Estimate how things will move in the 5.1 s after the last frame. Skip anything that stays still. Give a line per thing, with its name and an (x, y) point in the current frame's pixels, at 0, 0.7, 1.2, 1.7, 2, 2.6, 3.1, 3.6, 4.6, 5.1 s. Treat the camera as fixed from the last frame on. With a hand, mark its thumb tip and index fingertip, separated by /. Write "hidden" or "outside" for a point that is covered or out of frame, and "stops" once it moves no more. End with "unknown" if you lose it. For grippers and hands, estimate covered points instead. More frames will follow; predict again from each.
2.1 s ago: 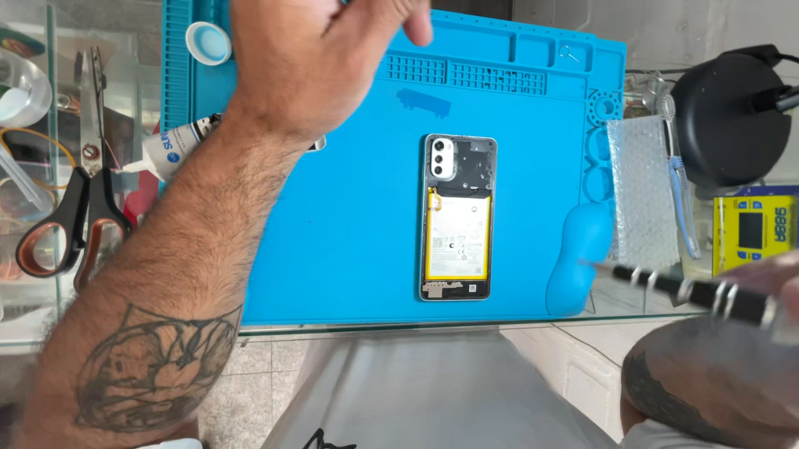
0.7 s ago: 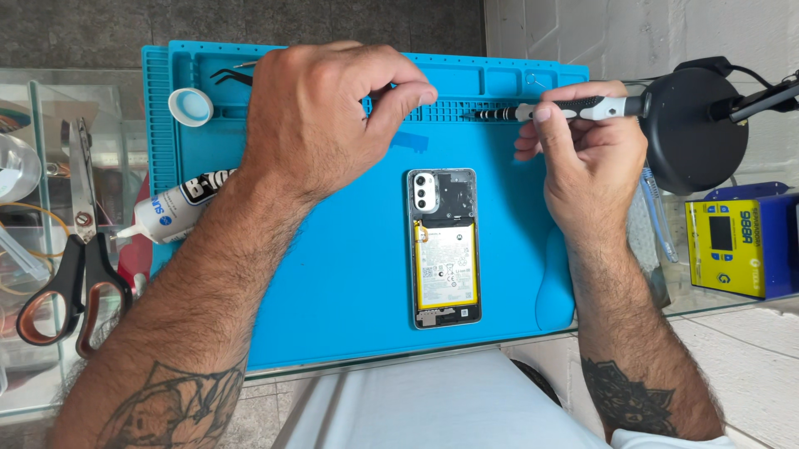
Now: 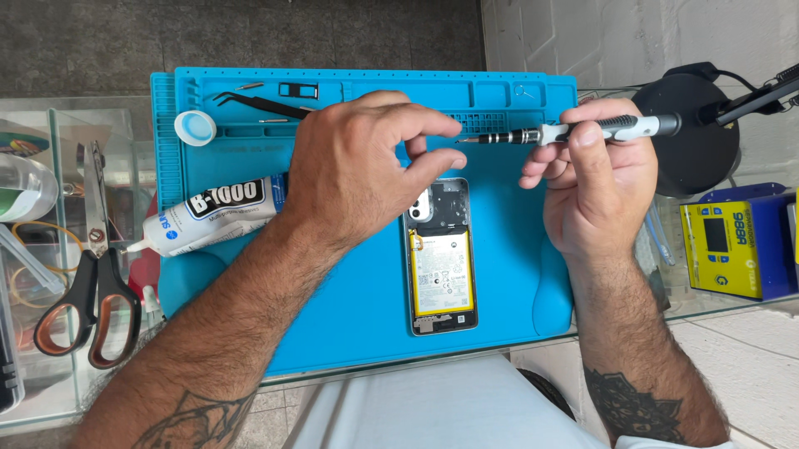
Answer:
black and white precision screwdriver: (577, 131) (573, 139) (594, 171) (555, 368) (541, 365) (524, 369) stops
tiny screw: (458, 141) (458, 149) (448, 251) (440, 332) (435, 330) (427, 326) (424, 327) hidden hidden hidden
left hand: (461, 157)/(449, 126) (453, 147)/(445, 154) (475, 193)/(470, 133) (398, 271)/(381, 284) (443, 369)/(416, 280) (439, 325)/(407, 282) stops
right hand: (585, 123)/(571, 116) (573, 135)/(565, 123) (588, 171)/(579, 154) (537, 376)/(547, 350) (522, 378)/(532, 352) (509, 384)/(524, 358) (503, 384)/(518, 359) (507, 384)/(520, 358) stops

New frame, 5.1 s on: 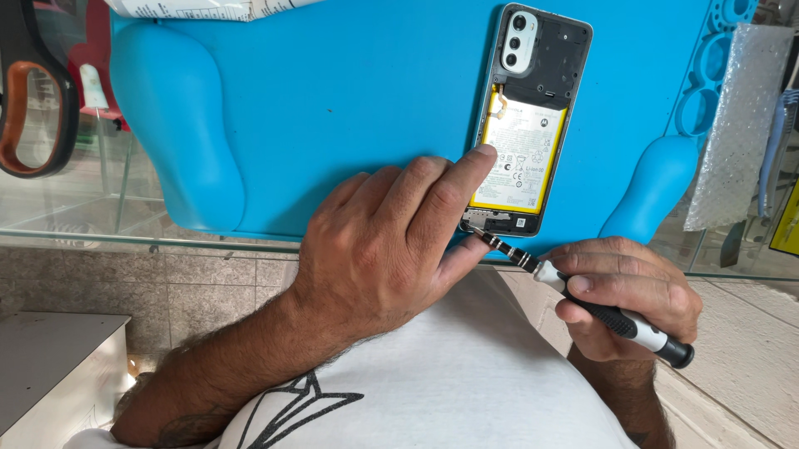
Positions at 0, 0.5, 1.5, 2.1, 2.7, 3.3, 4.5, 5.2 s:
black and white precision screwdriver: (582, 293) (586, 295) (634, 319) (617, 316) (613, 314) (610, 314) (607, 287) (608, 285)
tiny screw: hidden hidden (489, 285) (482, 267) (479, 260) (478, 255) (477, 240) (478, 237)
left hand: (488, 219)/(481, 156) (490, 221)/(481, 154) (502, 281)/(439, 272) (498, 270)/(470, 233) (485, 234)/(465, 231) (493, 236)/(461, 232) (489, 241)/(477, 208) (490, 234)/(466, 222)
right hand: (565, 311)/(583, 286) (567, 313)/(584, 287) (622, 335)/(631, 308) (599, 347)/(613, 295) (592, 340)/(608, 294) (587, 336)/(598, 296) (586, 300)/(598, 265) (591, 297)/(609, 267)

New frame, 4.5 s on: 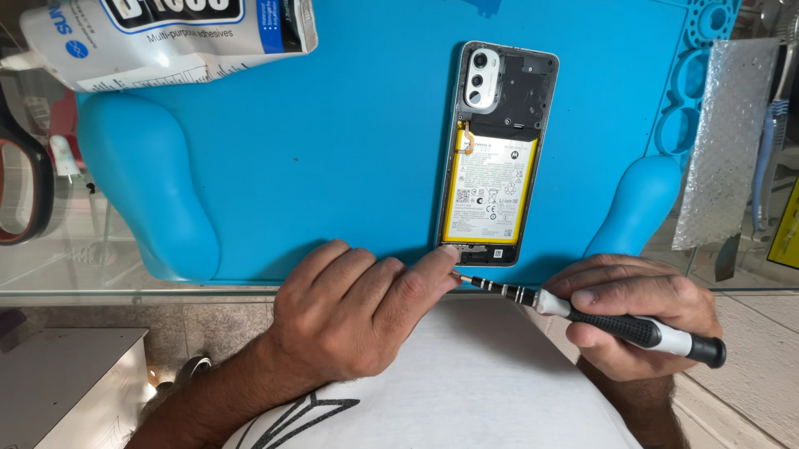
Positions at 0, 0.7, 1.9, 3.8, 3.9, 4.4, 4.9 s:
black and white precision screwdriver: (589, 316) (592, 312) (588, 314) (563, 266) (559, 269) (558, 278) (556, 280)
left hand: (459, 283)/(447, 248) (462, 273)/(437, 262) (444, 270)/(445, 265) (457, 298)/(460, 273) (457, 295)/(457, 275) stops
right hand: (569, 329)/(581, 292) (574, 325)/(593, 293) (566, 327)/(581, 289) (525, 303)/(511, 229) (520, 301)/(517, 232) (522, 315)/(510, 242) (530, 315)/(501, 244)

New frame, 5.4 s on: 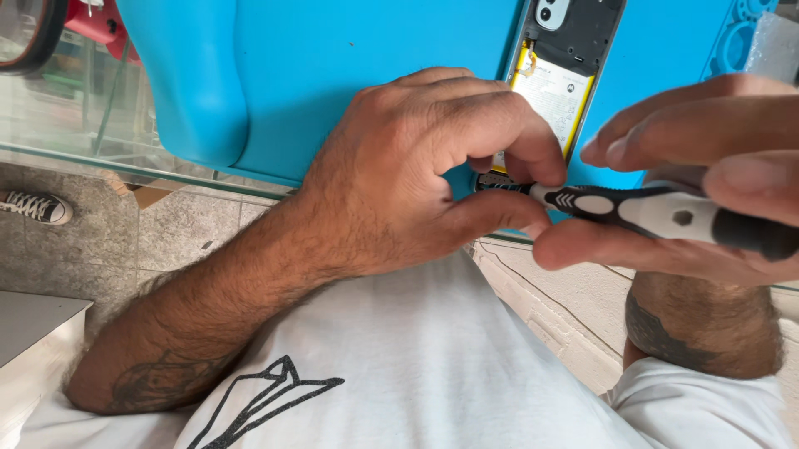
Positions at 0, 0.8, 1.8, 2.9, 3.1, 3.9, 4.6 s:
black and white precision screwdriver: (622, 208) (640, 168) (653, 214) (634, 186) (640, 219) (625, 209) (680, 208)
left hand: (561, 220)/(543, 180) (570, 199)/(527, 168) (587, 217)/(534, 199) (578, 214)/(548, 179) (572, 185)/(501, 188) (566, 201)/(539, 192) (575, 228)/(572, 150)
right hand: (554, 261)/(721, 178) (520, 246)/(611, 193) (618, 270)/(620, 262) (540, 245)/(616, 202) (602, 271)/(612, 278) (604, 263)/(595, 252) (626, 269)/(598, 197)

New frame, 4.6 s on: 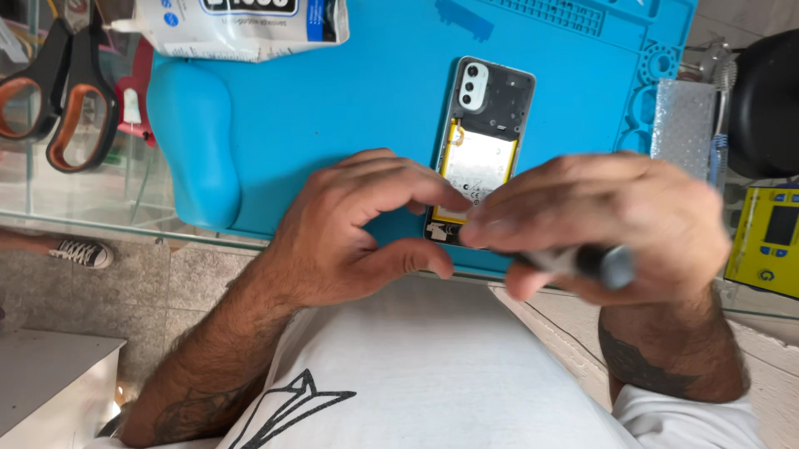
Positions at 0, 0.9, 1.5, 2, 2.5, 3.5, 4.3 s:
black and white precision screwdriver: (539, 256) outside outside outside outside outside outside
tiny screw: hidden hidden hidden hidden outside (530, 1) outside
left hand: (457, 274)/(463, 213) outside outside outside outside outside outside
right hand: (508, 303)/(480, 249) outside outside outside outside outside outside

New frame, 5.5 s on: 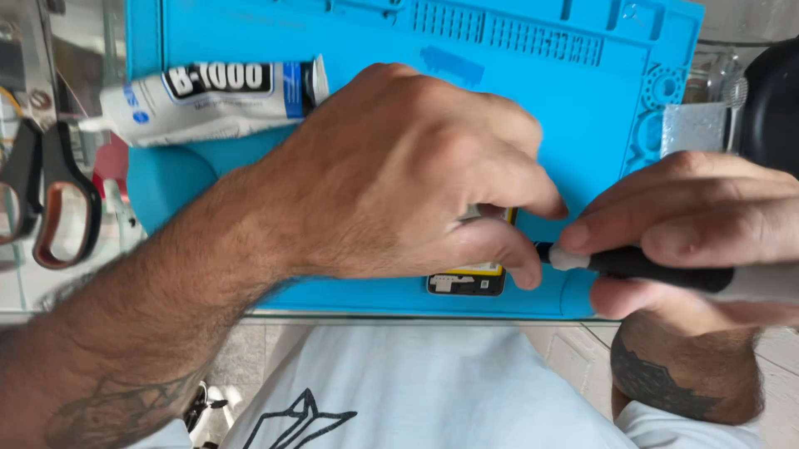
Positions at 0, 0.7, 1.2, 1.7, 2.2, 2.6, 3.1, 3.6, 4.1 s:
black and white precision screwdriver: (668, 269) (541, 306) (527, 310) (506, 316) (488, 325) (463, 333) (471, 341) (483, 365) (484, 345)
right hand: (593, 303)/(645, 249) (487, 317)/(507, 273) (482, 332)/(489, 279) (476, 336)/(477, 288) (476, 352)/(504, 339) (449, 369)/(464, 365) (456, 373)/(460, 392) (518, 413)/(469, 404) (454, 375)/(474, 381)

